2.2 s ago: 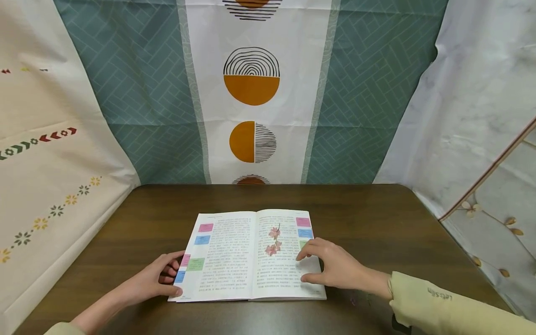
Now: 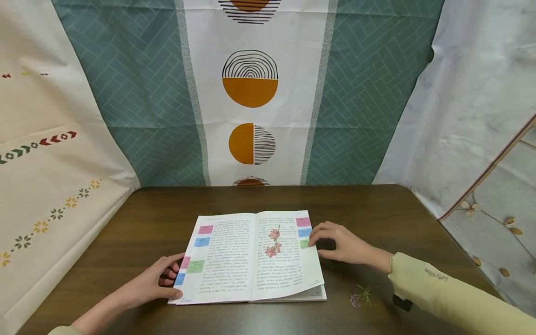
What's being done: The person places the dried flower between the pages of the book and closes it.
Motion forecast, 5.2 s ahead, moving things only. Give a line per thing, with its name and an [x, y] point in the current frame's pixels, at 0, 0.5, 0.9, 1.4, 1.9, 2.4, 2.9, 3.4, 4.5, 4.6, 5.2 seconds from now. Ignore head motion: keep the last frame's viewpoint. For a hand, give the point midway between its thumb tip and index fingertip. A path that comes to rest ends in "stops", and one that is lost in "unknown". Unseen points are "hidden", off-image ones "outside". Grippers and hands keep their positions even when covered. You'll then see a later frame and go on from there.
right hand: [311, 252] [306, 233] [299, 222] [277, 206] [250, 201] [219, 207] [199, 218] [192, 233] [193, 242] stops

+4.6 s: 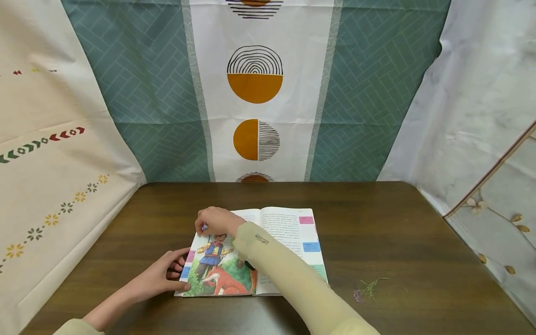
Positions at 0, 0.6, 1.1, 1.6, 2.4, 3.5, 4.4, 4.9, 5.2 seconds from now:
purple dried flower sprig: [368, 289] [368, 289] [368, 289] [368, 289] [368, 289] [368, 284] [370, 284] [360, 276] [350, 263]
right hand: [198, 237] [199, 238] [209, 230] [252, 223] [356, 243] [373, 269] [367, 266] [359, 255] [351, 243]

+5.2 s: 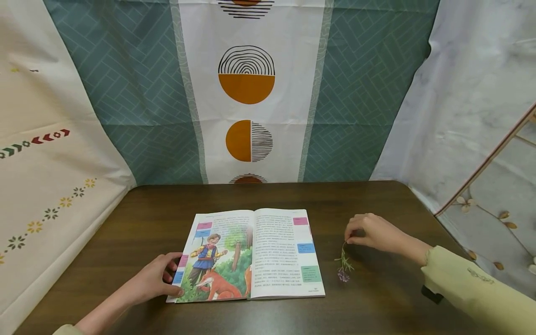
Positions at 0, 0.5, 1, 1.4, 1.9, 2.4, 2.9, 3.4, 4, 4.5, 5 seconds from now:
purple dried flower sprig: [344, 263] [320, 244] [294, 237] [279, 237] [271, 238] stops
right hand: [345, 243] [322, 227] [299, 219] [283, 219] [275, 218] [275, 220] [275, 221] [278, 217] [300, 228] [315, 255] [314, 267]

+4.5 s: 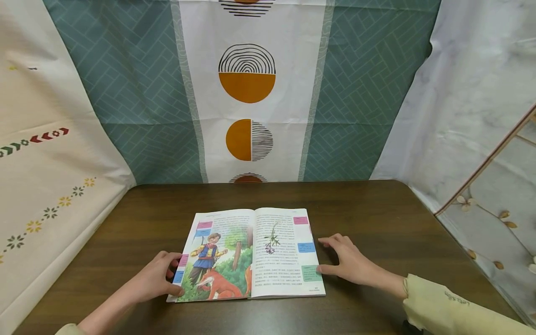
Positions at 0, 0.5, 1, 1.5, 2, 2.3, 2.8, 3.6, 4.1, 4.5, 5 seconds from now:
illustrated storybook: [250, 254] [250, 254] [250, 254] [250, 254] [250, 255] [250, 254] [248, 252] [252, 250] [257, 249] [265, 250] [281, 253]
left hand: [180, 274] [181, 273] [189, 260] [191, 253] [189, 255] [187, 253] [188, 233] [206, 220] [213, 203] [227, 199] [254, 197]
right hand: [315, 255] [314, 267] [314, 267] [314, 266] [314, 267] [314, 266] [314, 267] [315, 267] [314, 267] [315, 270] [314, 276]

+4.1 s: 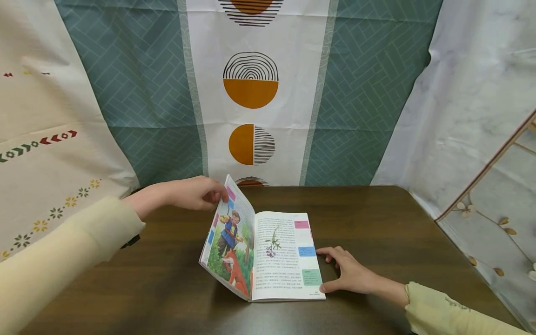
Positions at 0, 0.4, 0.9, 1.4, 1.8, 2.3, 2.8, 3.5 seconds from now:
illustrated storybook: [259, 250] [266, 251] [282, 255] [283, 253] [283, 254] [285, 258] stops
left hand: [216, 205] [230, 202] [256, 199] [287, 207] [302, 219] [309, 230] [309, 237] [309, 239]

